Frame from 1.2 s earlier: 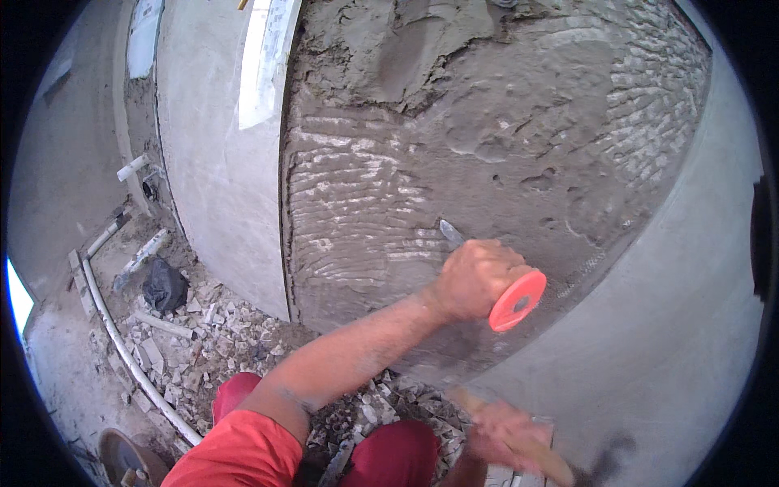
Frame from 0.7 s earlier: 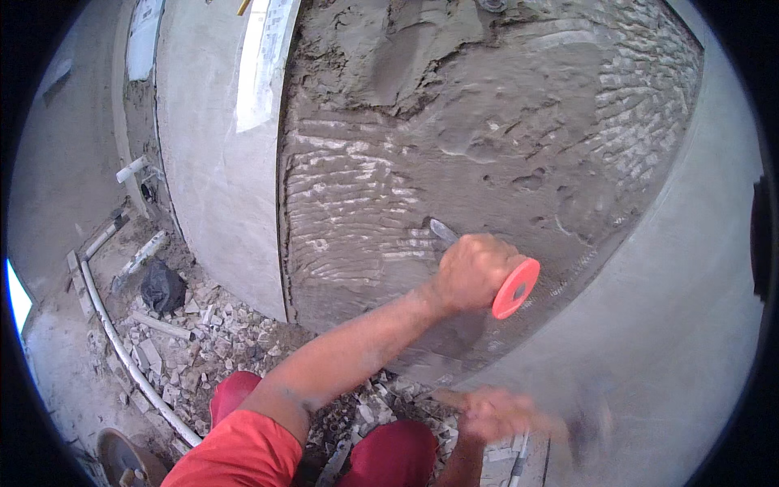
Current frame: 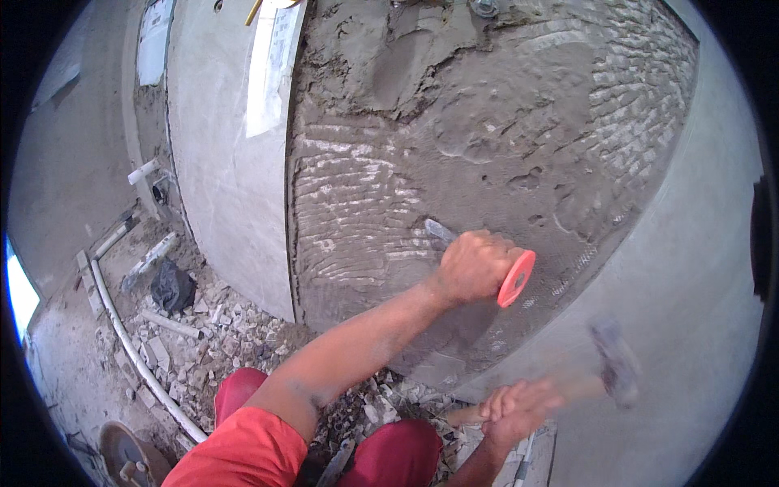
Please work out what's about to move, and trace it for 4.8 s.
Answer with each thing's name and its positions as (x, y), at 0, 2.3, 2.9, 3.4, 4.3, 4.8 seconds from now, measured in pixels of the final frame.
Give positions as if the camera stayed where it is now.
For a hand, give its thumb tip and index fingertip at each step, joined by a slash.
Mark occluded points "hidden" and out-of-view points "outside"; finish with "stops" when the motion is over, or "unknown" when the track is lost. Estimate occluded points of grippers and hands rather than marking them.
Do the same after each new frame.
steel chisel with orange hand guard: (482, 258) (376, 332) (263, 337) (266, 337) (285, 340) (302, 339)
hammer with wooden handle: (560, 391) (454, 380) hidden hidden (343, 386) (329, 390)
left hand: (511, 272)/(506, 265) (382, 343)/(378, 336) (259, 355)/(259, 352) (270, 358)/(272, 354) (283, 362)/(289, 362) (308, 354)/(307, 356)
right hand: (559, 398)/(521, 391) (465, 350)/(455, 363) (317, 371)/(317, 379) (322, 371)/(318, 377) (331, 368)/(331, 375) (325, 357)/(332, 366)

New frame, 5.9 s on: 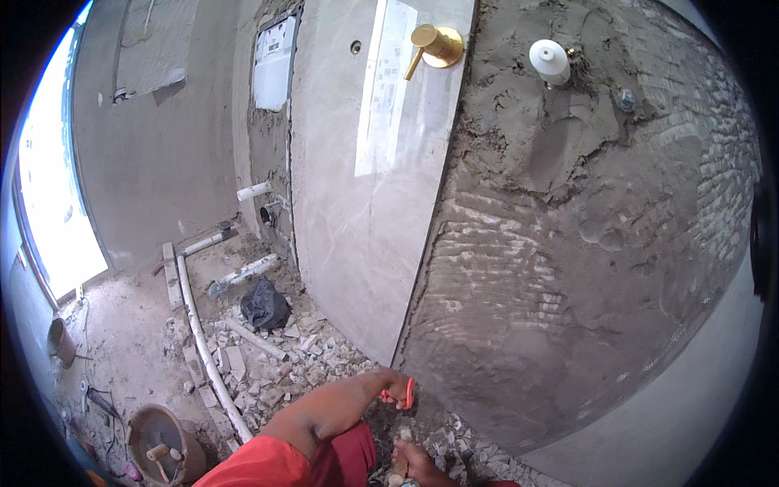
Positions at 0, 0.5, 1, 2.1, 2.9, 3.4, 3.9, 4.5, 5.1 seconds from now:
steel chisel with orange hand guard: (403, 394) (424, 406) (401, 389) (562, 349) (419, 382) (421, 393) (399, 396) stops
hammer with wooden handle: (402, 458) outside (401, 485) (504, 447) (528, 443) (526, 452) (483, 460) (486, 464) (489, 464)
left hand: (399, 407)/(399, 408) (422, 420)/(422, 419) (398, 402)/(396, 399) (581, 375)/(589, 356) (410, 395)/(415, 397) (405, 405)/(406, 405) (398, 408)/(395, 405) stops
right hand: (397, 442)/(398, 445) (391, 469)/(399, 465) (388, 484)/(393, 484) (504, 440)/(500, 441) (524, 443)/(509, 451) (532, 445)/(526, 452) (502, 439)/(503, 450) (507, 441)/(508, 451) (510, 443)/(510, 456)

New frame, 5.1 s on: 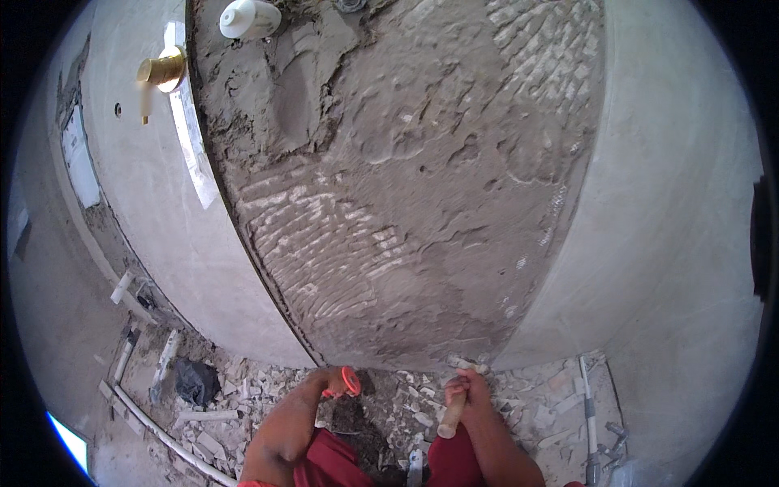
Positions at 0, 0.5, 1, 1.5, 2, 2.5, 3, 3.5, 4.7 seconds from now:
steel chisel with orange hand guard: (344, 385) (364, 353) (434, 221) (436, 178) (438, 169) (439, 158) (432, 159) (435, 157) (422, 144)
hammer with wooden handle: (456, 399) (456, 398) (484, 377) (592, 369) (549, 332) (534, 275) (576, 294) (573, 300) (540, 239)
left hand: (353, 397)/(347, 396) (375, 364)/(373, 352) (485, 231)/(467, 227) (486, 195)/(478, 180) (488, 186)/(476, 170) (487, 164)/(478, 154) (479, 162)/(468, 153) (485, 162)/(471, 152) (473, 144)/(459, 131)
right hand: (460, 371)/(469, 381) (461, 367)/(467, 380) (496, 362)/(484, 370) (606, 368)/(576, 346) (510, 327)/(517, 314) (527, 278)/(523, 285) (568, 278)/(556, 284) (552, 273)/(537, 286) (527, 231)/(527, 260)

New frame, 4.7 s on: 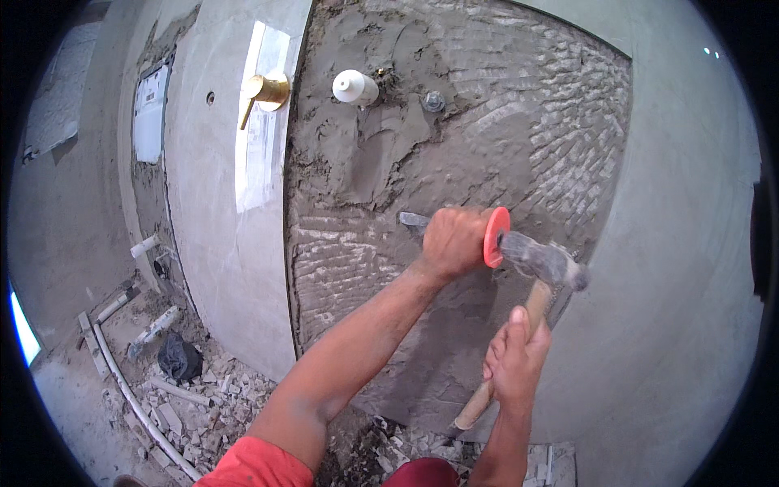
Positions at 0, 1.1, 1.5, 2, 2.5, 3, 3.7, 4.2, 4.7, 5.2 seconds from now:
steel chisel with orange hand guard: (459, 230) (467, 285) (455, 269) (459, 266) (468, 266) (468, 258) (473, 256) (460, 257) (467, 258) (458, 255)
hammer with wooden handle: (527, 320) (564, 435) (493, 383) (511, 388) (540, 410) (525, 378) (540, 376) (515, 351) (542, 374) (514, 349)
left hand: (496, 239)/(489, 227) (491, 303)/(495, 287) (486, 296)/(482, 280) (488, 293)/(490, 271) (496, 281)/(494, 268) (498, 273)/(493, 262) (505, 265)/(499, 260) (492, 268)/(486, 260) (496, 268)/(490, 260) (490, 265)/(483, 258)
right hand: (518, 312)/(514, 335) (580, 448)/(562, 420) (484, 393)/(484, 389) (516, 404)/(487, 398) (552, 418)/(517, 404) (518, 369)/(495, 373) (544, 367)/(513, 368) (524, 345)/(498, 366) (548, 363)/(512, 370) (520, 340)/(498, 358)

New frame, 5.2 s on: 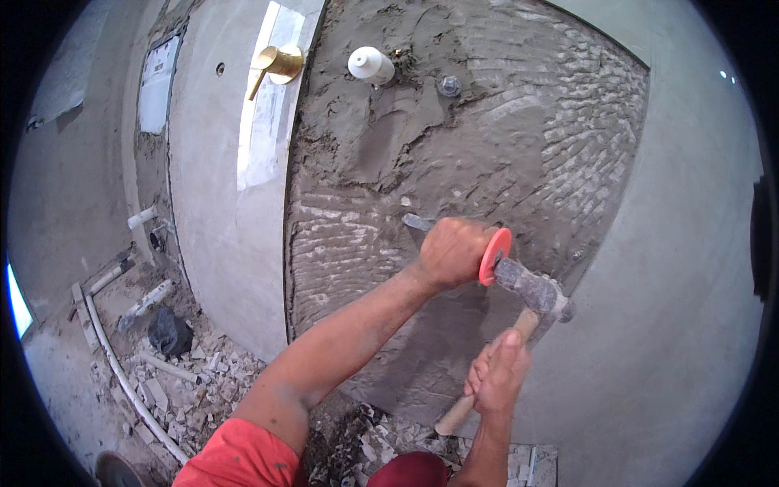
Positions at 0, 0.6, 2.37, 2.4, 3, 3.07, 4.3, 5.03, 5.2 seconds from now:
steel chisel with orange hand guard: (461, 242) (446, 256) (458, 291) (458, 287) (461, 279) (462, 279) (468, 272) (470, 269) (458, 266)
hammer with wooden handle: (511, 343) (536, 400) (533, 437) (538, 448) (524, 450) (504, 427) (505, 382) (516, 391) (506, 374)
left hand: (493, 256)/(486, 248) (473, 278)/(478, 256) (483, 313)/(485, 300) (483, 309)/(485, 297) (485, 305)/(495, 284) (485, 304)/(494, 285) (494, 291)/(493, 278) (494, 283)/(490, 275) (486, 282)/(483, 274)
right hand: (518, 334)/(494, 352) (553, 402)/(520, 388) (552, 440)/(514, 423) (555, 451)/(519, 429) (505, 444)/(495, 425) (484, 420)/(484, 407) (506, 389)/(494, 369) (531, 387)/(503, 378) (514, 368)/(491, 371)

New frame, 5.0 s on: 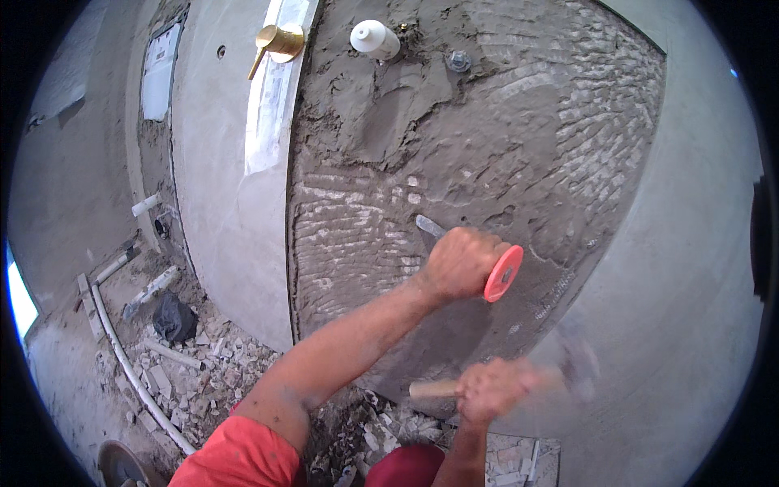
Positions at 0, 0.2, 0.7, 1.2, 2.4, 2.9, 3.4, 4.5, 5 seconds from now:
steel chisel with orange hand guard: (470, 252) (458, 249) (464, 248) (462, 242) (447, 243) (446, 247) (443, 244) (455, 254) (456, 242)
hammer with wooden handle: (517, 382) (507, 364) (537, 390) (499, 347) (504, 358) (505, 386) (489, 354) (503, 393) (492, 354)
left hand: (495, 267)/(491, 259) (487, 266)/(484, 257) (496, 267)/(492, 254) (493, 256)/(488, 249) (481, 258)/(474, 248) (473, 269)/(475, 250) (474, 259)/(468, 249) (482, 278)/(487, 260) (486, 262)/(482, 249)
right hand: (533, 379)/(504, 368) (515, 358)/(491, 361) (551, 384)/(513, 382) (507, 333)/(482, 356) (516, 353)/(484, 370) (509, 366)/(479, 374) (495, 345)/(473, 361) (508, 387)/(479, 383) (507, 348)/(479, 359)

